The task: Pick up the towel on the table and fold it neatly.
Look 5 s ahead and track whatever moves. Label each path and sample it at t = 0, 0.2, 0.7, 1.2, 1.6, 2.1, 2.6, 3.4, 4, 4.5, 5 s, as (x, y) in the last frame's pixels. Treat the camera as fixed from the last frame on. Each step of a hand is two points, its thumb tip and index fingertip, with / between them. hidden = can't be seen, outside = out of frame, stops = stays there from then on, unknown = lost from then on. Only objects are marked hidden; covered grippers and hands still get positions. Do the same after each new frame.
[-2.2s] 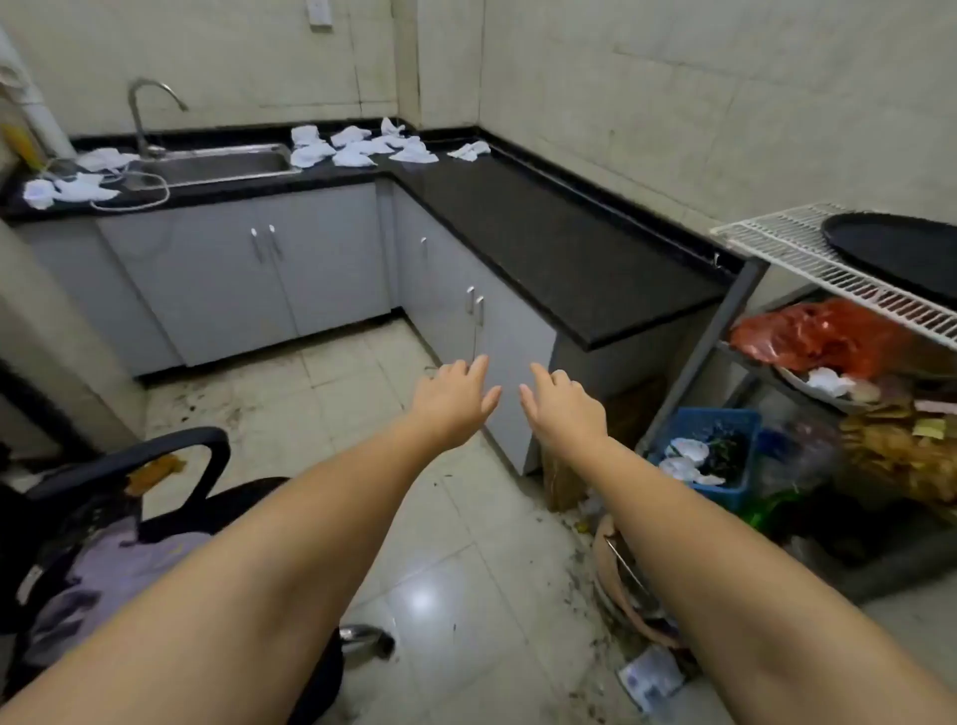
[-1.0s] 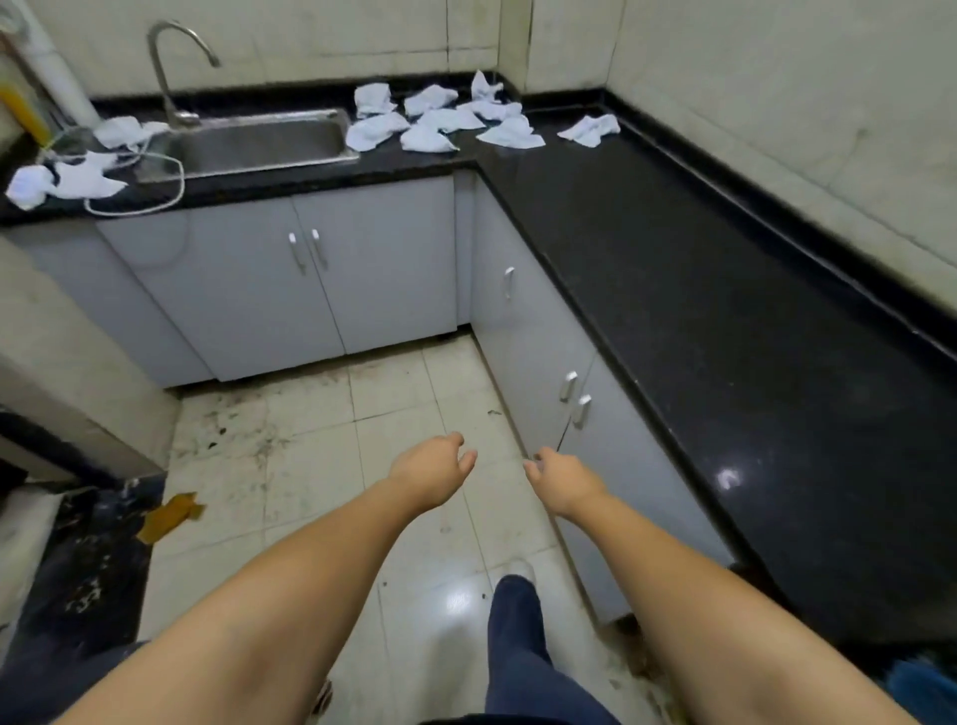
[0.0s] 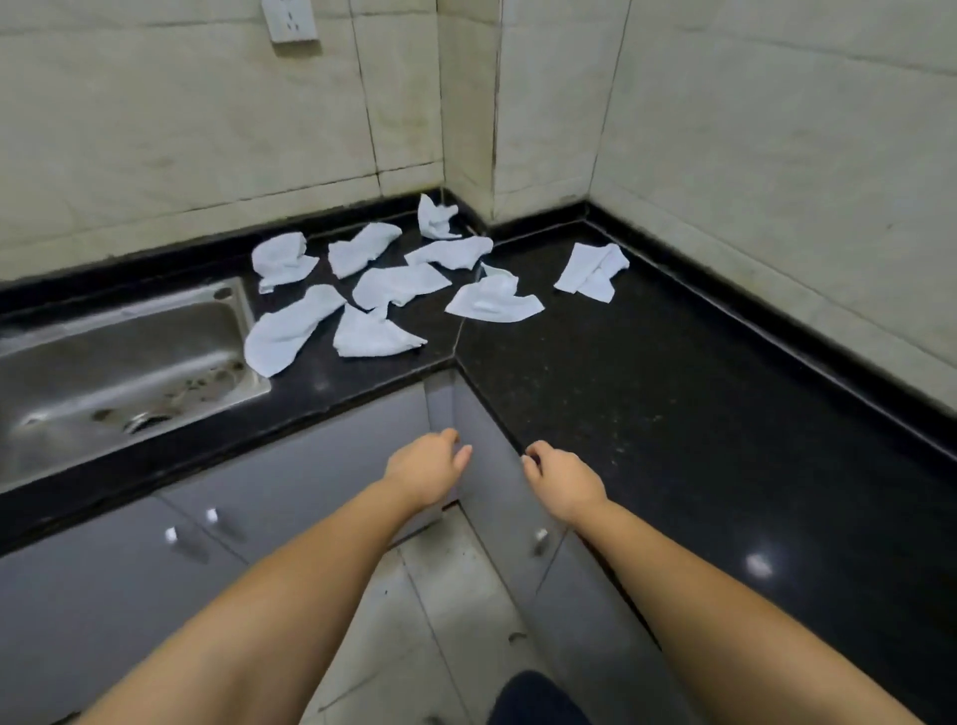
small white towel: (493, 299) (493, 299) (493, 296) (494, 294) (564, 236) (574, 302) (564, 356) (552, 360) (572, 239) (545, 336) (553, 351)
left hand: (468, 442)/(453, 446) (471, 385)/(466, 382) (460, 318)/(461, 317) (461, 300)/(460, 300) (518, 201)/(524, 197) (525, 283)/(532, 287) (529, 313)/(523, 320) (508, 343)/(504, 340) (547, 238)/(554, 233) (520, 338)/(523, 341) (543, 321)/(546, 322)
right hand: (524, 453)/(529, 454) (523, 387)/(526, 393) (533, 314)/(527, 317) (528, 307)/(533, 309) (618, 206)/(616, 200) (634, 319)/(627, 315) (630, 355)/(628, 357) (527, 325)/(528, 327) (592, 243)/(587, 233) (557, 353)/(557, 350) (583, 334)/(581, 336)

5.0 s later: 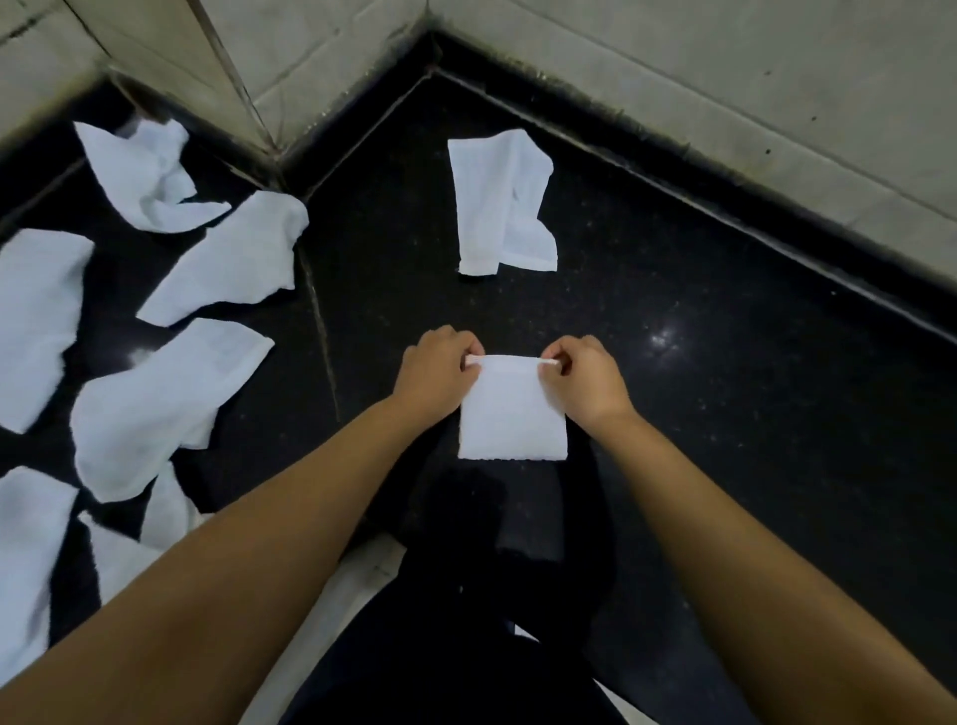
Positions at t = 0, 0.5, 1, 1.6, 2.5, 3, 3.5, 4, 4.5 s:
small white towel: (513, 408) (513, 405) (591, 437) outside outside hidden hidden outside outside
left hand: (476, 360)/(479, 355) (474, 386)/(451, 377) (544, 420)/(539, 386) outside outside unknown
right hand: (548, 362)/(544, 360) (552, 390)/(562, 392) (632, 435)/(625, 424) outside unknown

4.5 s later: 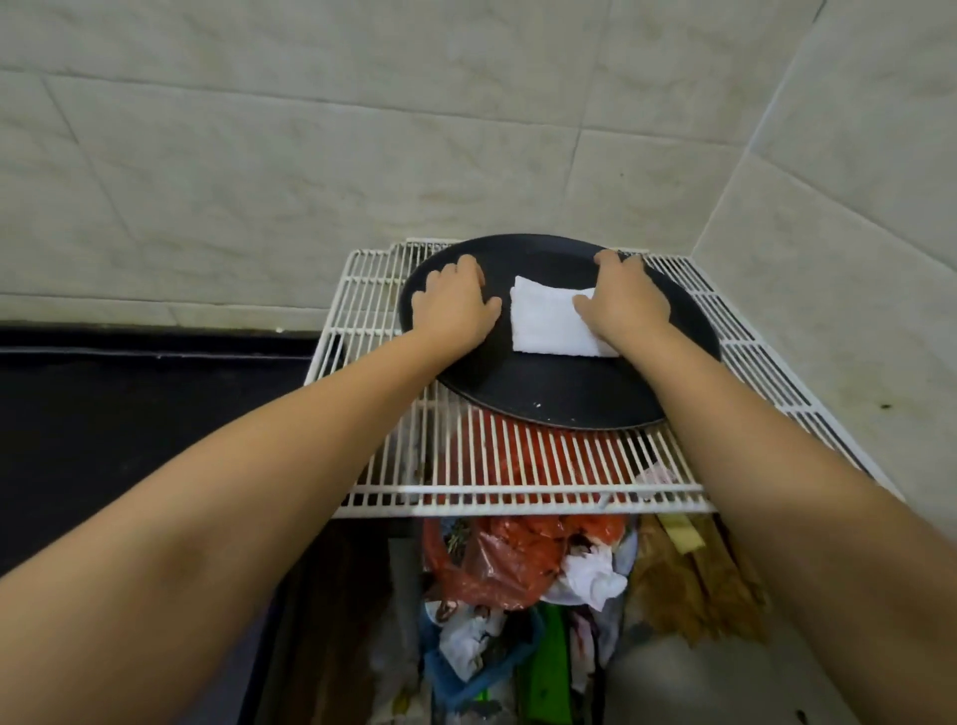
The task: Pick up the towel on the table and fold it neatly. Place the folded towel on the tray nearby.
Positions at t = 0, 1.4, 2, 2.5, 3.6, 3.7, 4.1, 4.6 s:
left hand: (496, 292)/(478, 279) outside outside outside outside outside outside outside
right hand: (584, 293)/(602, 259) outside outside outside outside outside outside outside

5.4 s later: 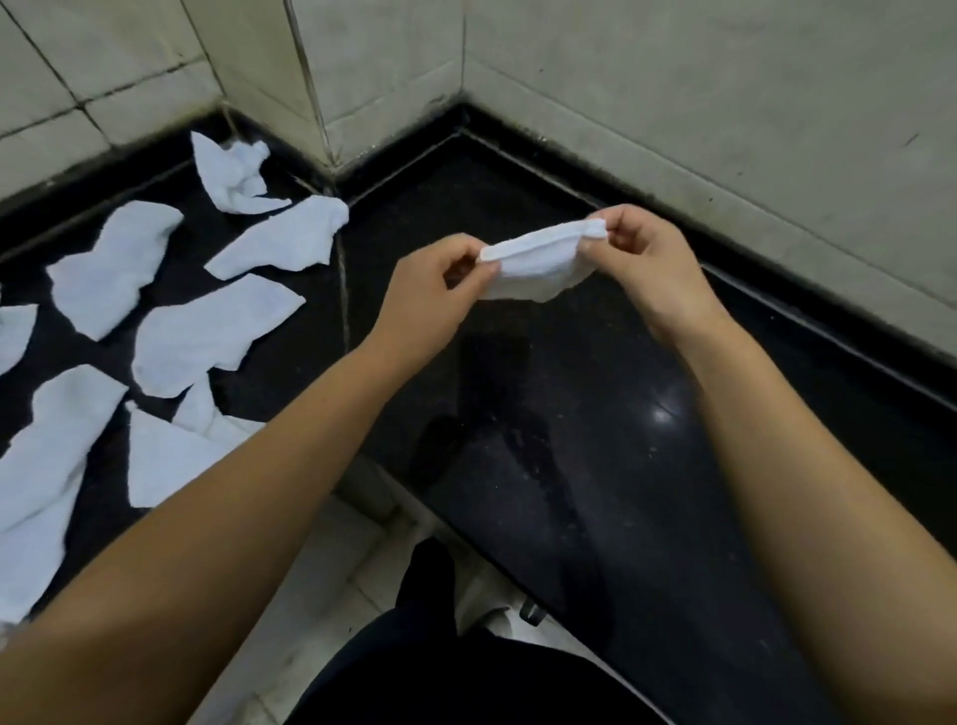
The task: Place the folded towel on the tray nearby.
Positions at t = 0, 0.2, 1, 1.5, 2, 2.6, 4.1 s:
small white towel: (540, 257) (519, 375) (513, 405) (514, 410) (565, 431) outside hidden
left hand: (492, 263)/(497, 269) (480, 402)/(490, 401) (476, 364)/(466, 373) (481, 392)/(461, 379) (526, 413)/(517, 397) outside unknown
right hand: (578, 247)/(578, 237) (565, 397)/(565, 391) (545, 372)/(544, 369) (547, 393)/(554, 387) (606, 427)/(602, 424) outside unknown

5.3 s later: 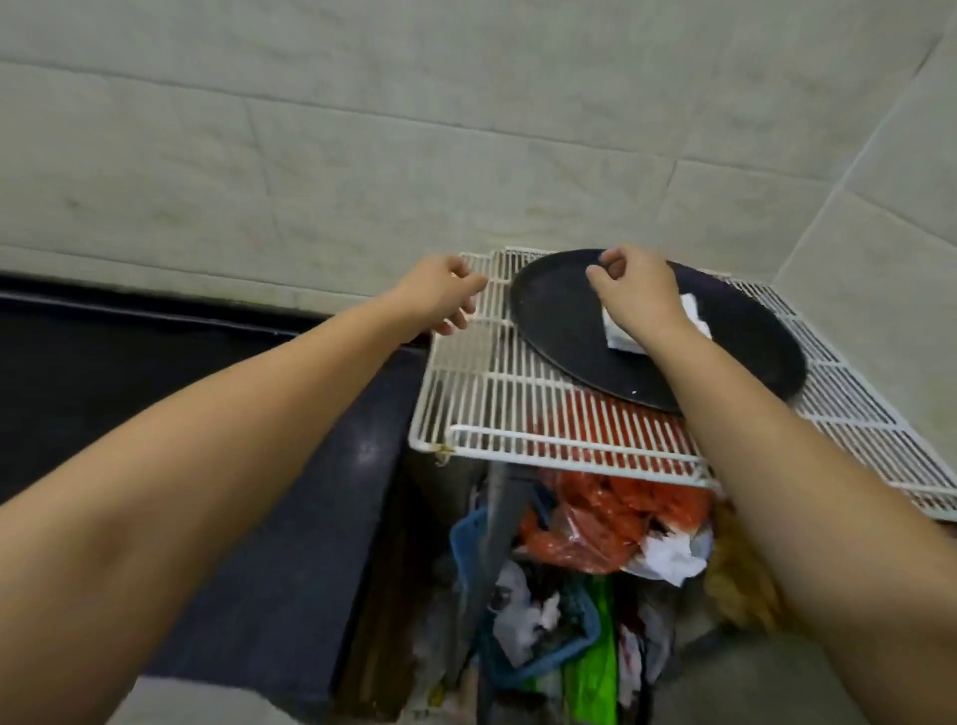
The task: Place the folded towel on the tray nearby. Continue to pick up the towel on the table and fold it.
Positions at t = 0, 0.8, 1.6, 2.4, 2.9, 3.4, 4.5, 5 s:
left hand: (483, 274)/(476, 291) outside outside outside outside outside outside outside
right hand: (589, 265)/(598, 262) outside outside outside outside outside outside outside

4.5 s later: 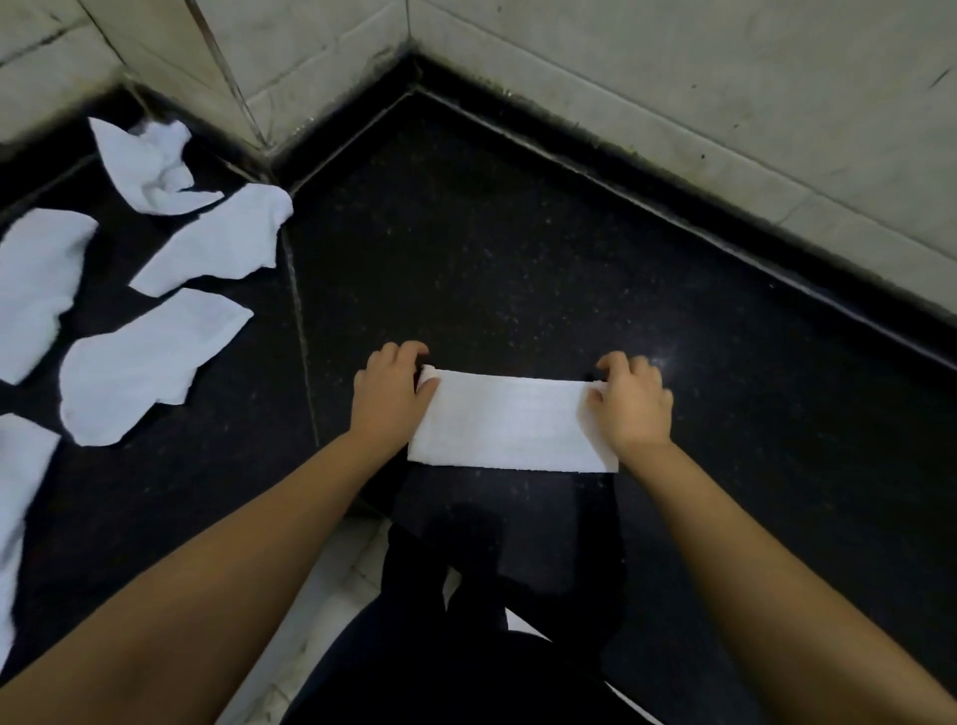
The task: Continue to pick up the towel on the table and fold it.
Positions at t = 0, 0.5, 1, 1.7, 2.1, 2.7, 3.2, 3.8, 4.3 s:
small white towel: (513, 422) (502, 429) (492, 259) (483, 393) (477, 384) (486, 378) (633, 545) outside hidden
left hand: (431, 371)/(423, 347) (430, 431)/(404, 404) (434, 248)/(443, 248) (443, 372)/(444, 375) (439, 348)/(428, 342) (453, 366)/(442, 364) (580, 494)/(591, 493) outside outside
right hand: (603, 385)/(603, 365) (437, 374)/(436, 364) (534, 231)/(526, 224) (519, 375)/(523, 379) (511, 346)/(520, 331) (513, 366)/(513, 362) (672, 538)/(661, 505) outside unknown

